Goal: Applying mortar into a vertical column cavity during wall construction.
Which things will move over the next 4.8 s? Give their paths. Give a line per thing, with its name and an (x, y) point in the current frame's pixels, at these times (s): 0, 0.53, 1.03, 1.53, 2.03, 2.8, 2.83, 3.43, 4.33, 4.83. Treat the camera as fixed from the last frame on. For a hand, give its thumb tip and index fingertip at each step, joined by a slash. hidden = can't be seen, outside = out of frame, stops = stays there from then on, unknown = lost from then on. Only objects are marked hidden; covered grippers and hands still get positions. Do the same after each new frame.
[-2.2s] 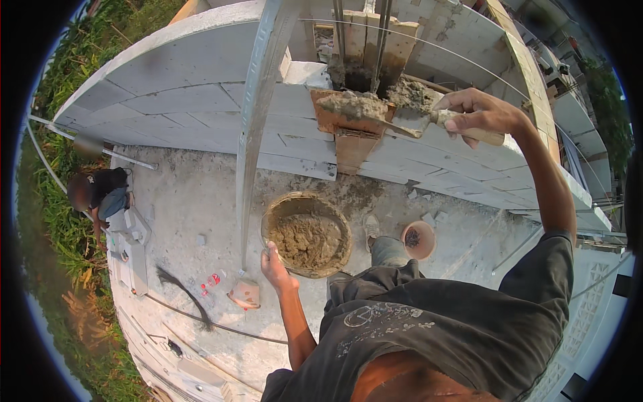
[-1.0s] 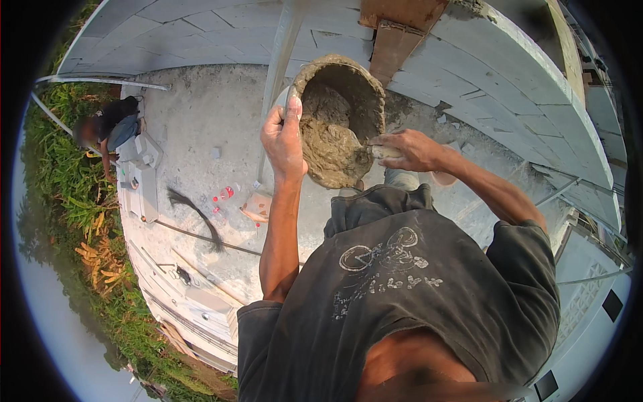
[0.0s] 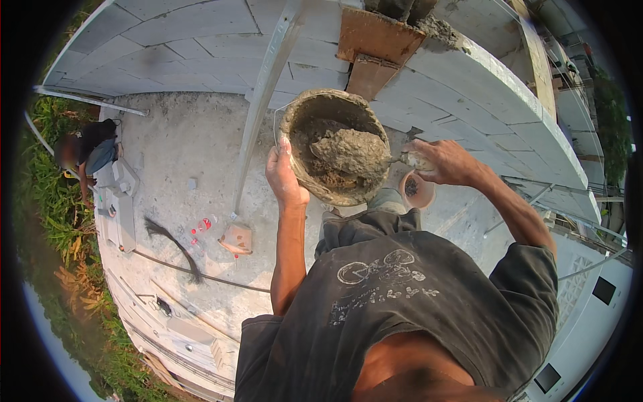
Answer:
mortar-coated bucket: (335, 147) (313, 150) (325, 157) (308, 174) (279, 198) (320, 161) (321, 160) (313, 158) (309, 163) (336, 144)
wooden-handled trowel: (380, 157) (431, 70) (422, 82) (336, 147) (311, 210) (427, 76) (425, 61) (385, 124) (329, 176) (378, 159)
left hand: (282, 137)/(290, 145) (270, 154)/(279, 162) (282, 157)/(289, 164) (277, 161)/(273, 190) (233, 192)/(242, 211) (275, 159)/(282, 175) (276, 160)/(283, 175) (282, 143)/(280, 167) (252, 163)/(261, 150) (273, 142)/(283, 130)
right hand: (422, 174)/(411, 147) (482, 86)/(462, 64) (469, 99)/(460, 74) (367, 167)/(357, 157) (342, 220)/(328, 199) (489, 95)/(469, 77) (481, 77)/(464, 66) (421, 145)/(408, 123) (365, 185)/(349, 164) (433, 184)/(416, 154)

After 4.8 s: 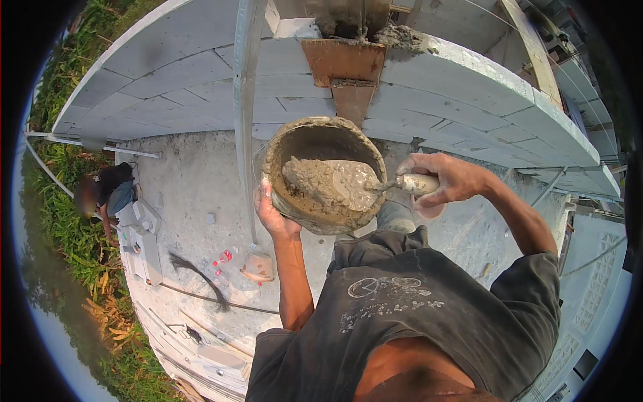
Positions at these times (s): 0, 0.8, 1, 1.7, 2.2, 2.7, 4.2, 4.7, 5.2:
mortar-coated bucket: (325, 175) (308, 182) (308, 185) (318, 186) (329, 159) (322, 163) (290, 205) (316, 188) (323, 179)
wooden-handled trowel: (362, 186) (405, 117) (366, 143) (349, 208) (397, 129) (402, 62) (322, 224) (383, 156) (401, 85)
left hand: (265, 181)/(273, 168) (260, 190)/(268, 182) (277, 180)/(279, 200) (258, 184)/(267, 171) (264, 167)/(278, 150) (259, 177)/(270, 161) (235, 230)/(240, 214) (254, 206)/(264, 187) (263, 196)/(271, 180)
right hand: (420, 203)/(401, 173) (447, 134)/(430, 106) (409, 151)/(389, 141) (393, 226)/(374, 198) (457, 137)/(435, 108) (448, 65)/(434, 59) (370, 236)/(353, 211) (452, 148)/(426, 120) (446, 99)/(437, 78)

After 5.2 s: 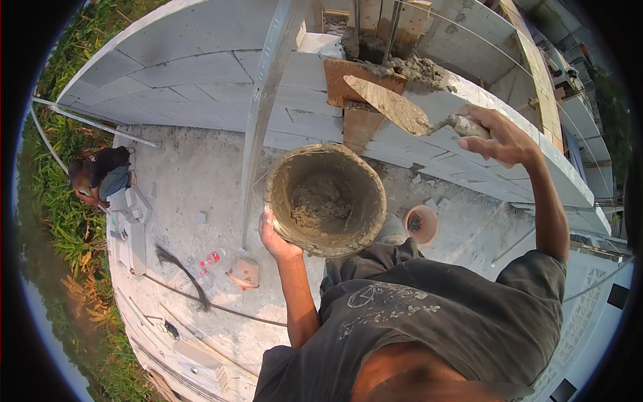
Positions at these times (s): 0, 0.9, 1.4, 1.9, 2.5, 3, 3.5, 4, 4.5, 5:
mortar-coated bucket: (325, 200) (271, 267) (281, 235) (287, 237) (284, 236) (289, 235) (291, 232) (291, 236) (288, 239) (277, 234)
wooden-handled trowel: (420, 121) (450, 108) (471, 103) (465, 105) (431, 72) (437, 62) (448, 56) (435, 64) (321, 214) (296, 195)
left hand: (264, 209)/(274, 194) (234, 283)/(237, 273) (240, 253)/(242, 238) (243, 246)/(249, 234) (238, 251)/(243, 238) (243, 249)/(248, 232) (243, 245)/(248, 230) (245, 247)/(248, 229) (240, 246)/(245, 236) (230, 248)/(233, 239)
right hand: (463, 143)/(456, 118) (478, 123)/(476, 103) (480, 122)/(487, 110) (470, 123)/(476, 107) (452, 82)/(453, 77) (461, 84)/(454, 77) (478, 79)/(469, 72) (477, 85)/(460, 72) (366, 231)/(342, 208) (351, 224)/(314, 213)

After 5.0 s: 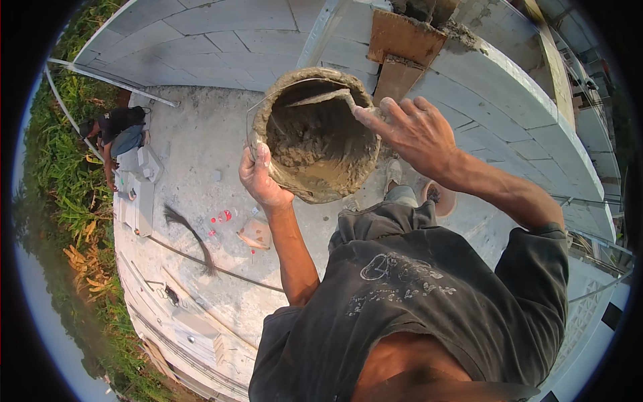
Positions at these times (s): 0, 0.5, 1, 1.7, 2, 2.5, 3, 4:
mortar-coated bucket: (315, 135) (316, 128) (333, 130) (348, 125) (355, 129) (339, 145) (277, 230) (265, 244)
wooden-handled trowel: (340, 96) (349, 80) (353, 159) (404, 139) (448, 69) (447, 79) (296, 199) (299, 202)
left hand: (260, 146)/(265, 137) (269, 141)/(272, 159) (272, 144)/(278, 129) (273, 133)/(291, 116) (289, 137)/(302, 124) (282, 162)/(286, 150) (245, 247)/(241, 240) (244, 266)/(244, 262)
right hand: (392, 132)/(357, 114) (391, 113)/(372, 94) (388, 181)/(376, 149) (466, 169)/(450, 132) (504, 76)/(484, 67) (485, 90)/(469, 85) (327, 200)/(312, 185) (340, 216)/(321, 195)

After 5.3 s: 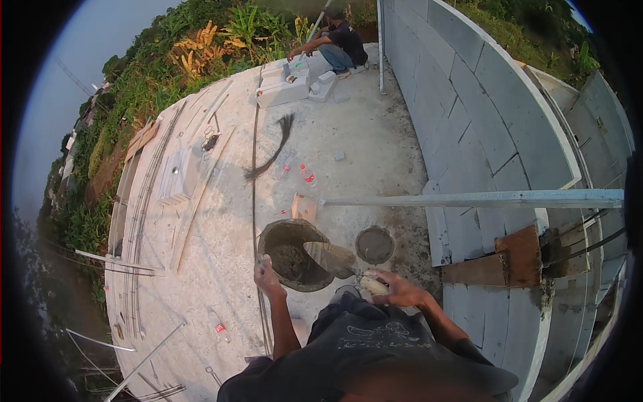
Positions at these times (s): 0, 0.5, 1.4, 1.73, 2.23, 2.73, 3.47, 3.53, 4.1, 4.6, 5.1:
mortar-coated bucket: (296, 255) (249, 277) (180, 219) (175, 181) (181, 149) (183, 145) (186, 145) (186, 144) (190, 141) (184, 143) (183, 144)
wooden-handled trowel: (347, 267) (272, 256) (189, 178) (193, 130) (189, 129) (183, 130) (194, 146) (194, 145) (197, 145) (192, 145) (189, 147)
left hand: (267, 257)/(270, 257) (216, 291)/(219, 287) (159, 230)/(165, 234) (154, 193)/(160, 197) (163, 156)/(167, 158) (165, 152)/(169, 153) (166, 152)/(172, 149) (166, 151)/(172, 148) (170, 145)/(176, 143) (166, 148)/(171, 147) (166, 148)/(171, 149)
right hand: (371, 300)/(367, 273) (297, 279)/(290, 258) (197, 183)/(200, 178) (196, 141)/(203, 133) (187, 140)/(197, 133) (179, 139)/(190, 130) (216, 129)/(228, 128) (231, 147)/(243, 147) (256, 194)/(269, 189) (251, 207)/(264, 210) (272, 223)/(281, 223)

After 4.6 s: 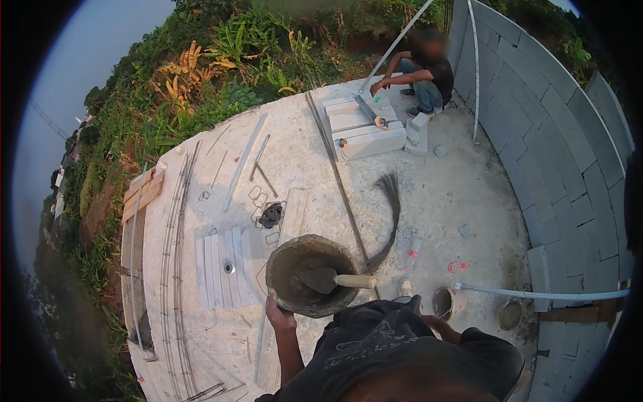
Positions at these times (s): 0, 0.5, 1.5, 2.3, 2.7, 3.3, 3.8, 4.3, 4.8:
mortar-coated bucket: (312, 276) (312, 280) (313, 283) (309, 283) (313, 281) (324, 269) stops
left hand: (273, 291)/(277, 282) (274, 292)/(279, 288) (276, 293)/(281, 291) (276, 292)/(278, 289) (279, 290)/(283, 287) (295, 275)/(295, 284) (298, 274)/(299, 274) (292, 277)/(294, 272) (289, 261)/(294, 259)
right hand: (417, 324)/(422, 319) (441, 332)/(441, 325) (400, 313)/(396, 306) (412, 290)/(405, 300) (368, 288)/(370, 273) (342, 287)/(347, 284) (351, 292)/(352, 273) (356, 292)/(357, 271) (346, 296)/(341, 276)

